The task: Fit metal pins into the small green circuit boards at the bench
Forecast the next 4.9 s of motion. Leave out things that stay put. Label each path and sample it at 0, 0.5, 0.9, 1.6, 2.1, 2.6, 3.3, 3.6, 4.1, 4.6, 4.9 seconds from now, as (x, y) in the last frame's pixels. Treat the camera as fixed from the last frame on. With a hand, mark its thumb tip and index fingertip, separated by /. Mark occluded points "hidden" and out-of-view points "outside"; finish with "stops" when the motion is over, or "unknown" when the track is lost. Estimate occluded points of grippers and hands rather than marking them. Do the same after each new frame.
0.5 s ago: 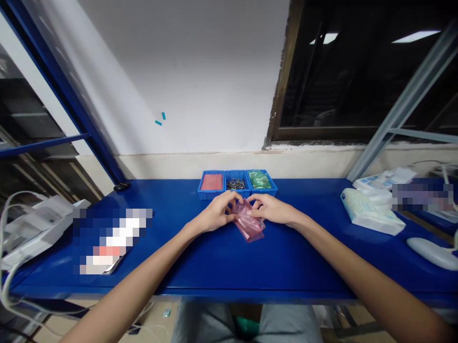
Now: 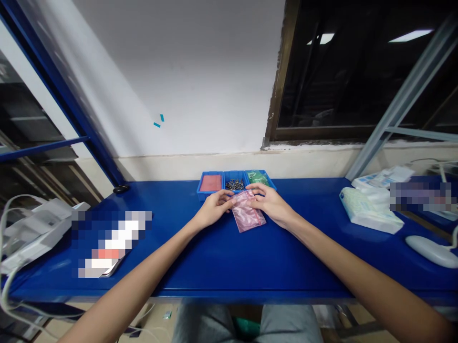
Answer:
empty pink plastic bags: (248, 212) (240, 212) (243, 206) (242, 201) (241, 203) (239, 202) (240, 204) (240, 202) (242, 203) (242, 203) (238, 193)
left hand: (236, 201)/(235, 196) (236, 199)/(231, 190) (235, 196)/(229, 188) (232, 197)/(231, 185) (228, 209)/(244, 197) (241, 205)/(236, 196) (246, 218)/(248, 197) (233, 202)/(240, 192) (217, 191)/(216, 192) (216, 187)/(214, 193) (214, 184)/(215, 186)
right hand: (248, 205)/(247, 190) (243, 202)/(245, 200) (246, 197)/(246, 196) (247, 197)/(247, 189) (249, 200)/(248, 188) (243, 199)/(248, 208) (246, 192)/(243, 202) (245, 199)/(250, 194) (247, 200)/(248, 190) (248, 201)/(247, 189) (244, 192)/(246, 179)

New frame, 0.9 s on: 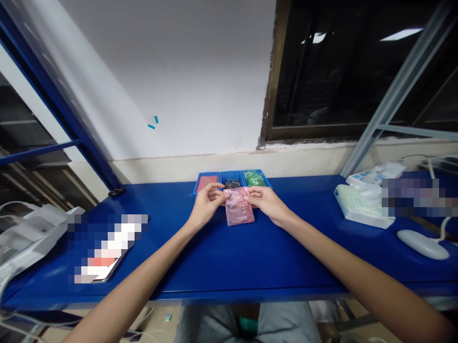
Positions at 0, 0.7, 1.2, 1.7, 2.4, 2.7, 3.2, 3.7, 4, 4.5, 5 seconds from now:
empty pink plastic bags: (239, 206) (238, 201) (237, 203) (235, 202) (236, 205) (236, 202) (238, 203) (238, 203) (234, 193) (210, 178) (208, 182)
left hand: (231, 196)/(225, 188) (229, 197)/(227, 185) (224, 209)/(240, 197) (238, 205)/(233, 196) (243, 218)/(244, 197) (229, 203)/(236, 192) (213, 191)/(213, 192) (212, 188)/(211, 193) (210, 185)/(212, 187) (202, 180)/(199, 173) (201, 184)/(202, 184)
right hand: (241, 197)/(242, 196) (243, 196)/(243, 189) (245, 200)/(244, 188) (239, 199)/(244, 208) (241, 192)/(239, 202) (241, 199)/(246, 194) (243, 200)/(244, 190) (244, 200)/(244, 189) (240, 192)/(241, 178) (218, 177)/(218, 167) (212, 183)/(215, 181)

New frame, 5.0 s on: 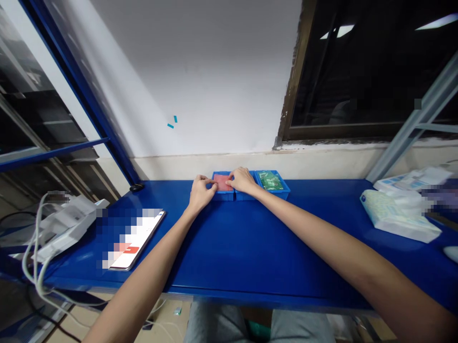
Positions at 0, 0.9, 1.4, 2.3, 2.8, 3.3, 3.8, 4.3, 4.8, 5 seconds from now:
stack of filled pink bags: (223, 184) (223, 184) (223, 184) (223, 184) (223, 184) (218, 193) (216, 194) (218, 198) (226, 201) (233, 203)
small blue plastic bin: (223, 189) (223, 189) (223, 189) (223, 189) (222, 185) (218, 198) (216, 199) (217, 202) (226, 199) (232, 200)
left hand: (216, 183)/(217, 183) (214, 229)/(212, 219) (216, 228)/(213, 218) (199, 180)/(199, 180) (211, 181)/(209, 177) (209, 191)/(207, 177) (207, 181)/(208, 186) (207, 181)/(210, 185) unknown
right hand: (227, 182)/(230, 180) (293, 229)/(287, 221) (290, 232)/(288, 221) (243, 206)/(237, 203) (246, 204)/(238, 199) (242, 215)/(229, 202) (236, 216)/(226, 205) (235, 211)/(229, 212) (233, 210)/(235, 190) (235, 211)/(238, 183)

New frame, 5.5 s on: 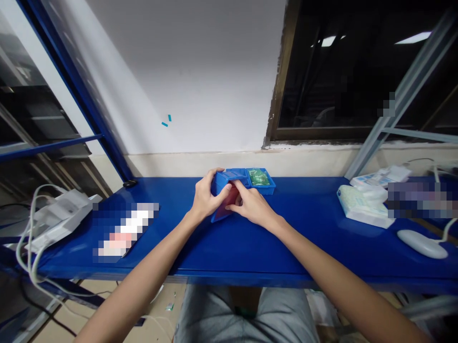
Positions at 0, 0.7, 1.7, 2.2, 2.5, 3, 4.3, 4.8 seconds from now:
stack of filled pink bags: (228, 200) (222, 203) (237, 217) (238, 210) (236, 210) (239, 210) (247, 210) (243, 211)
small blue plastic bin: (228, 188) (226, 180) (208, 183) (210, 179) (215, 178) stops
left hand: (230, 185)/(225, 171) (221, 178)/(219, 165) (203, 169)/(200, 174) (219, 191)/(222, 183) (219, 187)/(228, 177) (236, 215)/(239, 194) (245, 214)/(247, 196) (243, 208)/(242, 196)
right hand: (230, 208)/(227, 183) (232, 205)/(226, 193) (248, 220)/(234, 210) (252, 217)/(236, 204) (256, 216)/(235, 202) (248, 231)/(240, 195) (259, 206)/(261, 195) (261, 215)/(263, 204)

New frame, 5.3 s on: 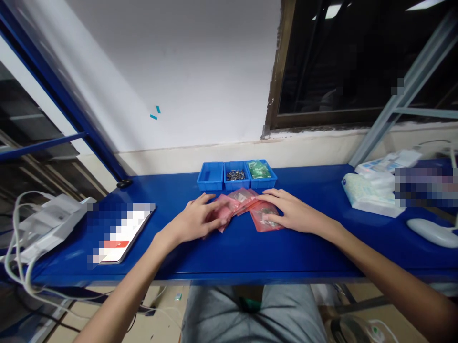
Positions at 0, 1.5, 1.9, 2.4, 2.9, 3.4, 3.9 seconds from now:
stack of filled pink bags: (242, 207) (237, 218) (236, 217) (234, 223) stops
left hand: (227, 219)/(229, 200) (224, 220)/(228, 206) (229, 235)/(239, 225) (225, 184)/(228, 177) (226, 181)/(231, 180) (228, 183)/(231, 181) (229, 183)/(231, 177)
right hand: (265, 215)/(257, 198) (248, 204)/(239, 195) (249, 215)/(239, 200) (252, 180)/(249, 180) stops

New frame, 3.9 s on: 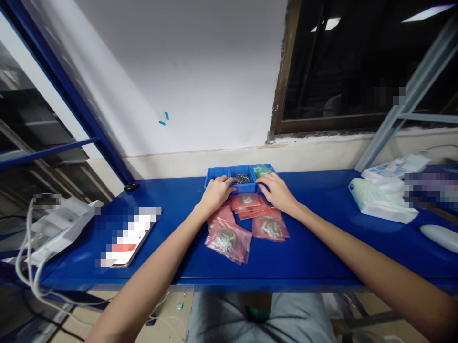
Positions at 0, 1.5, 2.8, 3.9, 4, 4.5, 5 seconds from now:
small blue plastic bin: (243, 179) (258, 183) (239, 189) (242, 185) (242, 185) (251, 188) (262, 168)
pile of metal pins: (242, 179) (258, 190) (242, 212) (248, 220) stops
left hand: (235, 187)/(236, 181) (247, 212)/(246, 190) (251, 229)/(236, 208) (247, 218)/(235, 201) (247, 218)/(236, 202) (250, 219)/(241, 207) (230, 195)/(231, 183)
right hand: (260, 184)/(254, 184) (260, 179)/(253, 174) (247, 201)/(250, 170) (255, 196)/(252, 166) (255, 196)/(252, 167) (265, 201)/(261, 170) (277, 173)/(282, 144)

